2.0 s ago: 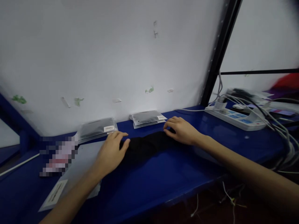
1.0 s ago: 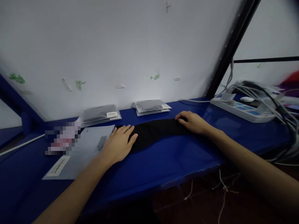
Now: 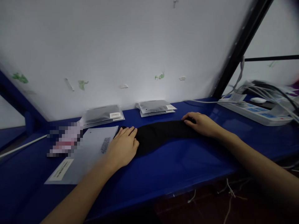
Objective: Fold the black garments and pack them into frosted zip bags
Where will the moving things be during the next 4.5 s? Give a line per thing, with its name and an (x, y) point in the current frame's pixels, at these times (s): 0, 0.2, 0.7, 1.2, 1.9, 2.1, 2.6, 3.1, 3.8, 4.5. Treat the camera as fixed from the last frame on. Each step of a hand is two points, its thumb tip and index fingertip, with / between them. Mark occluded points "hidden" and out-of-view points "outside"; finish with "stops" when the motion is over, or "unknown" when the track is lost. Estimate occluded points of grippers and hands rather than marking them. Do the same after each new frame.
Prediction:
black garment: (159, 133) (158, 133) (159, 134) (162, 131) (165, 131) (163, 131) (144, 143) (170, 137) (171, 137) (181, 141)
frosted zip bag: (85, 153) (85, 153) (85, 153) (85, 153) (85, 153) (85, 153) (85, 153) (84, 150) (123, 127) (126, 129)
left hand: (136, 138)/(137, 129) (136, 138)/(138, 129) (136, 138)/(137, 129) (147, 138)/(152, 130) (173, 156)/(170, 152) (176, 158)/(174, 156) (183, 171)/(179, 168) (118, 148)/(115, 146) (135, 134)/(135, 136) (136, 135)/(136, 136)
right hand: (186, 121)/(182, 122) (186, 121)/(183, 121) (185, 121)/(182, 121) (186, 118)/(183, 121) (194, 109)/(188, 106) (174, 97)/(169, 97) (141, 132)/(134, 124) (167, 124)/(162, 119) (171, 120)/(173, 126) (171, 125)/(166, 124)

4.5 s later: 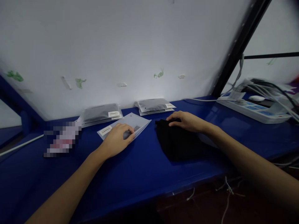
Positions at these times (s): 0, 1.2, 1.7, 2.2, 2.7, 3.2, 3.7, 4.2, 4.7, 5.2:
black garment: (180, 140) (145, 152) (142, 144) (138, 145) (138, 137) (139, 132) (128, 134) (130, 131) (137, 129) (139, 128)
frosted zip bag: (125, 128) (123, 124) (134, 124) (134, 124) (130, 125) (129, 125) (127, 123) (130, 128) (136, 128) (137, 127)
left hand: (134, 134)/(135, 135) (130, 126)/(132, 130) (126, 139)/(127, 142) (128, 141)/(129, 143) (130, 143)/(130, 145) (129, 142)/(131, 143) (115, 133)/(118, 132) (112, 136)/(115, 132) (126, 147)/(135, 134) (128, 144)/(131, 143)
right hand: (170, 124)/(165, 122) (137, 143)/(132, 146) (143, 135)/(142, 137) (141, 157)/(135, 146) (139, 142)/(134, 138) (137, 140)/(134, 139) (141, 131)/(138, 124) (148, 132)/(145, 129) (160, 125)/(154, 123) (161, 124)/(156, 122)

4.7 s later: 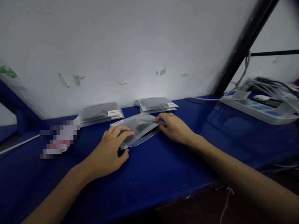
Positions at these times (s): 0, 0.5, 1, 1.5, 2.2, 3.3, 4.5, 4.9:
black garment: (138, 129) (140, 129) (140, 126) (136, 125) (121, 153) (103, 179) (102, 107) (99, 111)
frosted zip bag: (136, 128) (138, 128) (140, 126) (135, 125) (121, 155) (103, 179) (102, 107) (98, 111)
left hand: (127, 148)/(136, 135) (129, 145)/(132, 144) (135, 143)/(139, 143) (125, 132)/(127, 138) (131, 144)/(135, 134) (120, 133)/(124, 133) (101, 103)/(99, 103) (136, 135)/(135, 130)
right hand: (162, 125)/(156, 123) (163, 124)/(157, 122) (138, 147)/(140, 143) (145, 135)/(145, 133) (150, 132)/(147, 130) (158, 125)/(159, 121) stops

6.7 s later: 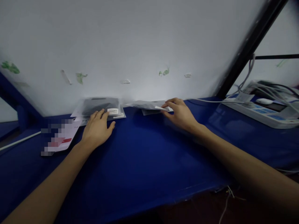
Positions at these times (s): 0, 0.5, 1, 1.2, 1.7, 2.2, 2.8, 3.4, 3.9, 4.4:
frosted zip bag: (149, 105) (137, 139) (151, 154) (151, 155) (140, 143) (135, 142) (141, 148) (141, 148) (140, 149) (144, 150)
black garment: (149, 105) (140, 136) (152, 155) (152, 157) (143, 143) (138, 142) (143, 149) (142, 150) (142, 149) (147, 149)
left hand: (114, 121)/(110, 112) (143, 134)/(144, 125) (156, 146)/(154, 134) (157, 147)/(156, 132) (144, 134)/(139, 127) (138, 132)/(135, 125) (145, 137)/(144, 128) (145, 137)/(141, 124) (144, 138)/(140, 125) (148, 139)/(145, 126)
right hand: (164, 111)/(162, 108) (141, 147)/(144, 144) (153, 119)/(155, 123) (153, 117)/(155, 123) (154, 131)/(161, 136) (156, 125)/(159, 121) (156, 126)/(158, 119) (156, 127)/(158, 121) (152, 129)/(152, 129) (149, 130)/(150, 131)

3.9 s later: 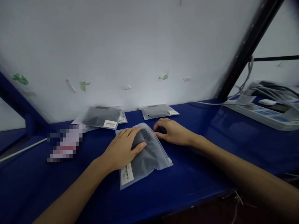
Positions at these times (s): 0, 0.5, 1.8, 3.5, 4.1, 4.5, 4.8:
frosted zip bag: (142, 154) (143, 156) (114, 161) (99, 165) stops
black garment: (143, 154) (149, 154) (154, 137) (158, 129) (157, 133) stops
left hand: (145, 143)/(142, 130) (149, 145)/(147, 131) (140, 141)/(144, 134) (139, 139)/(138, 141) (135, 140)/(135, 134) (136, 140)/(135, 134) (135, 138)/(135, 134)
right hand: (153, 134)/(153, 133) (150, 135)/(151, 136) (149, 142)/(158, 139) unknown

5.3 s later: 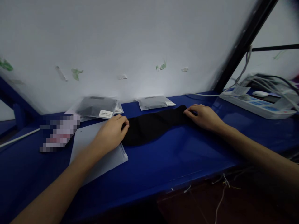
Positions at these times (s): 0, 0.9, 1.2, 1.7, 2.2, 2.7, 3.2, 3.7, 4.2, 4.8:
black garment: (153, 124) (155, 122) (157, 118) (170, 135) (169, 135) (167, 133) (165, 135) (174, 141) (172, 140) (161, 140)
left hand: (128, 125)/(128, 127) (125, 123)/(125, 123) (124, 117)/(125, 117) (139, 169)/(143, 165) (139, 173)/(143, 162) (141, 176)/(150, 166) (140, 174)/(146, 166) (147, 147)/(145, 153) (150, 129)/(151, 130) (145, 120)/(143, 117)
right hand: (185, 112)/(184, 115) (182, 106)/(182, 105) (191, 98)/(189, 97) (224, 138)/(213, 135) (218, 144)/(210, 136) (216, 138)/(210, 134) (214, 136)/(208, 131) (214, 124)/(208, 122) (194, 120)/(190, 120) (173, 107)/(171, 108)

